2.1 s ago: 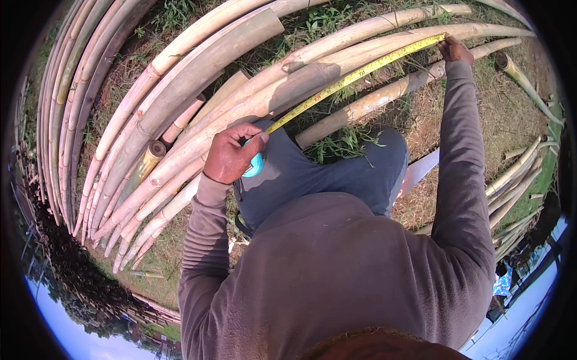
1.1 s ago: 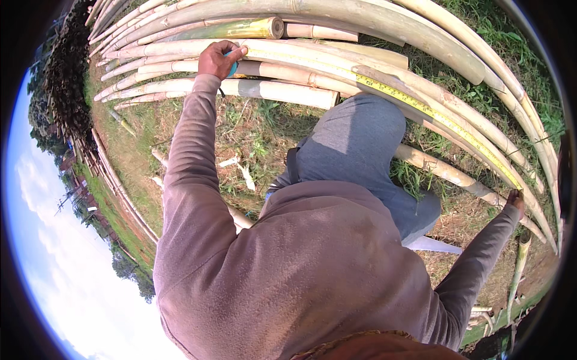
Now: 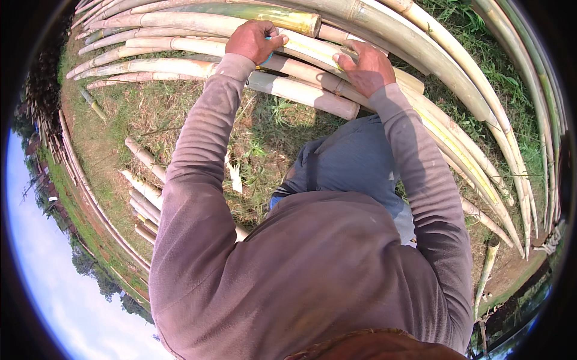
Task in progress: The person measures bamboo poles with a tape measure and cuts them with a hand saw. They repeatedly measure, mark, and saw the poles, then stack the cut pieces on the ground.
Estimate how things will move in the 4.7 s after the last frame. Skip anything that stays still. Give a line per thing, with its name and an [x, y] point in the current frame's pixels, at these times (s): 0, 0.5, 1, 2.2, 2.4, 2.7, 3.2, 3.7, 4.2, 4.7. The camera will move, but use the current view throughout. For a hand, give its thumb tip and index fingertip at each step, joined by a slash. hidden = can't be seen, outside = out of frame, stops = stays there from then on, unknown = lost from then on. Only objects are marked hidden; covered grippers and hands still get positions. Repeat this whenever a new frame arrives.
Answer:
tape measure with yellow blade: [266, 56] [210, 41] [177, 33] [176, 38] [198, 53] [217, 48] [211, 52] [242, 109] [234, 115] [230, 118]
thick pale bamboo pole: [302, 47] [302, 47] [302, 47] [302, 47] [302, 47] [302, 47] [302, 47] [302, 47] [260, 32] [305, 49]
left hand: [288, 39]/[271, 38] [237, 28]/[225, 27] [201, 19]/[193, 21] [204, 23]/[196, 25] [223, 36]/[217, 40] [238, 27]/[229, 35] [235, 32]/[225, 33] [272, 97]/[265, 96] [248, 98]/[240, 97] [261, 49]/[274, 19]
right hand: [341, 57]/[353, 45] [329, 60]/[343, 50] [333, 63]/[344, 52] [332, 64]/[343, 53] [333, 63]/[343, 53] [332, 63]/[343, 52] [330, 63]/[343, 52] [336, 60]/[353, 54] [347, 85]/[357, 57] [427, 137]/[434, 110]

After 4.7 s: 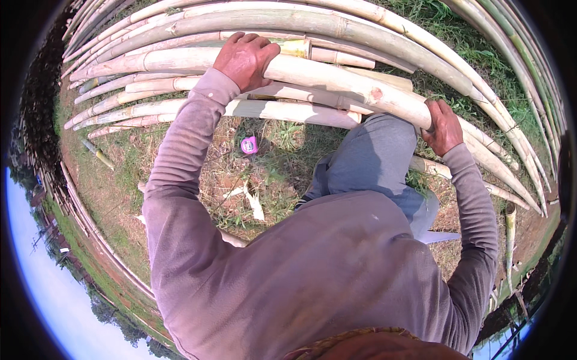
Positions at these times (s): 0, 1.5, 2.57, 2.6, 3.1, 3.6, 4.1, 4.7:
hand saw with orange handle: [438, 237] [465, 246] [456, 203] [454, 202] [470, 197] [478, 193] [481, 188] [460, 199]
thick pale bamboo pole: [302, 72] [464, 144] [462, 150] [462, 150] [467, 149] stops
left hand: [266, 77]/[275, 48] [459, 132]/[446, 106] [461, 136]/[440, 115] [461, 137]/[440, 116] [456, 141]/[444, 114] [446, 144]/[447, 119] stops
right hand: [425, 129]/[427, 103] [441, 260]/[442, 260] [433, 236]/[447, 230] [431, 239]/[444, 232] [445, 216]/[457, 210] [451, 210]/[462, 206] [454, 204]/[464, 198] [438, 228]/[450, 221]

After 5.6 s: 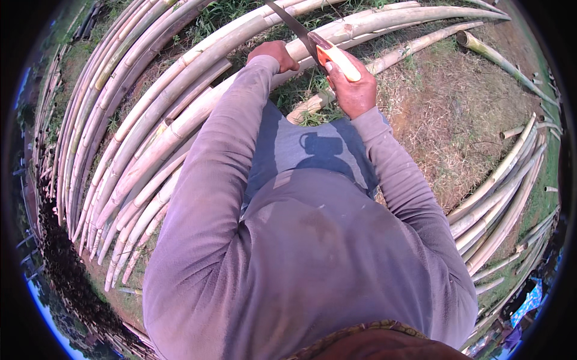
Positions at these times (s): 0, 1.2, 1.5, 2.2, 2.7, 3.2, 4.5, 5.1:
hand saw with orange handle: [310, 41] [346, 110] [311, 38] [342, 96] [348, 115] [349, 115] [311, 48] [332, 96]
thick pale bamboo pole: [296, 49] [289, 52] [298, 49] [293, 51] [289, 56] [291, 56] [295, 53] [290, 60]
right hand: [333, 79]/[340, 64] [370, 153]/[376, 131] [332, 73]/[338, 58] [364, 140]/[370, 120] [371, 155]/[377, 133] [371, 154]/[377, 133] [333, 90]/[339, 75] [355, 134]/[360, 115]

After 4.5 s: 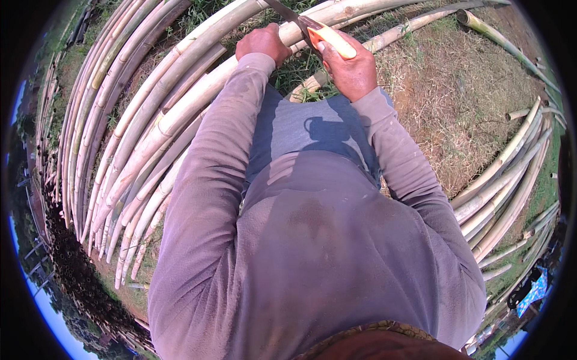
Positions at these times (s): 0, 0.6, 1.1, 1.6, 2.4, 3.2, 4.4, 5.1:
hand saw with orange handle: [302, 24] [326, 70] [331, 75] [336, 83] [306, 30] [350, 96] [326, 41] [347, 73]
thick pale bamboo pole: [288, 33] [283, 40] [282, 39] [281, 40] [290, 38] [278, 40] [271, 36] [224, 71]
left hand: [288, 51]/[272, 38] [284, 55]/[268, 42] [284, 56]/[267, 43] [284, 55]/[268, 41] [290, 55]/[273, 41] [282, 58]/[264, 41] [274, 53]/[260, 36] [265, 59]/[265, 51]
right hand: [328, 65]/[334, 50] [353, 109]/[358, 90] [360, 118]/[365, 97] [363, 122]/[368, 101] [330, 73]/[336, 56] [363, 146]/[374, 120] [335, 92]/[346, 71] [375, 108]/[370, 98]

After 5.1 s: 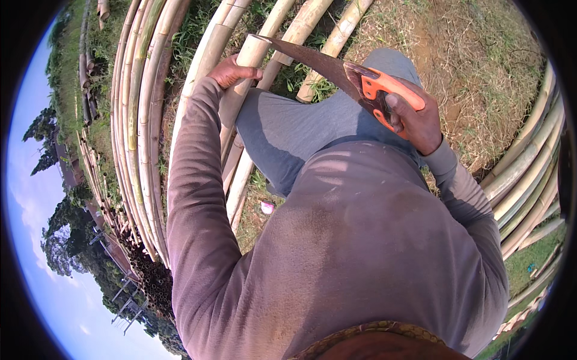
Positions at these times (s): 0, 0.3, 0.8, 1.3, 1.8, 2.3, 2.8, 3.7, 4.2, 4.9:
hand saw with orange handle: [338, 74] [342, 83] [371, 91] [436, 61] [429, 72] stops
thick pale bamboo pole: [233, 99] [234, 104] [240, 115] [222, 99] [231, 86] [205, 80] [167, 81] [206, 97] stops
long pale bamboo section: [302, 25] [302, 25] [302, 25] [302, 25] [302, 25] [302, 25] [302, 25] outside [524, 104] [519, 53]
left hand: [262, 75]/[261, 63] [263, 77]/[260, 65] [271, 85]/[268, 69] [245, 63]/[236, 54] [268, 49]/[257, 33] [233, 36]/[215, 20] [185, 39]/[173, 22] [324, 82]/[310, 70] [334, 93]/[332, 73] [297, 71]/[291, 61]
right hand: [389, 95]/[383, 80] [389, 99]/[381, 86] [423, 111]/[412, 99] [442, 109]/[454, 90] [315, 41]/[311, 32] outside [449, 3]/[453, 8] [351, 5]/[348, 15] [441, 225]/[443, 227] [479, 104]/[487, 102]

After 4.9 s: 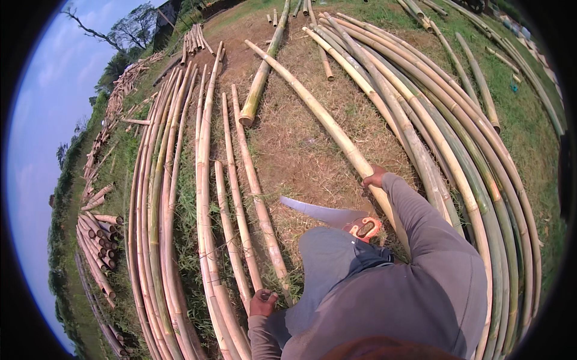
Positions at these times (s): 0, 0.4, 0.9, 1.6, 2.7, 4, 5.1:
hand saw with orange handle: [334, 216] [334, 216] [334, 216] [334, 216] [334, 216] [334, 210] [325, 208]
long pale bamboo section: [332, 126] [369, 147] [417, 147] [463, 126] [400, 65] stops
long cream bamboo pole: [200, 234] [200, 234] hidden hidden hidden [216, 306] [199, 306]
left hand: [276, 295]/[268, 292] [279, 267]/[271, 263] [304, 222]/[295, 215] [243, 265]/[242, 267] [237, 280]/[232, 278] [228, 328]/[218, 330] [210, 323]/[205, 331]
right hand: [363, 184]/[368, 171] [414, 227]/[408, 215] [453, 245]/[451, 220] [492, 233]/[503, 211] [444, 234]/[457, 209] [380, 225]/[381, 216] [367, 224]/[363, 220]

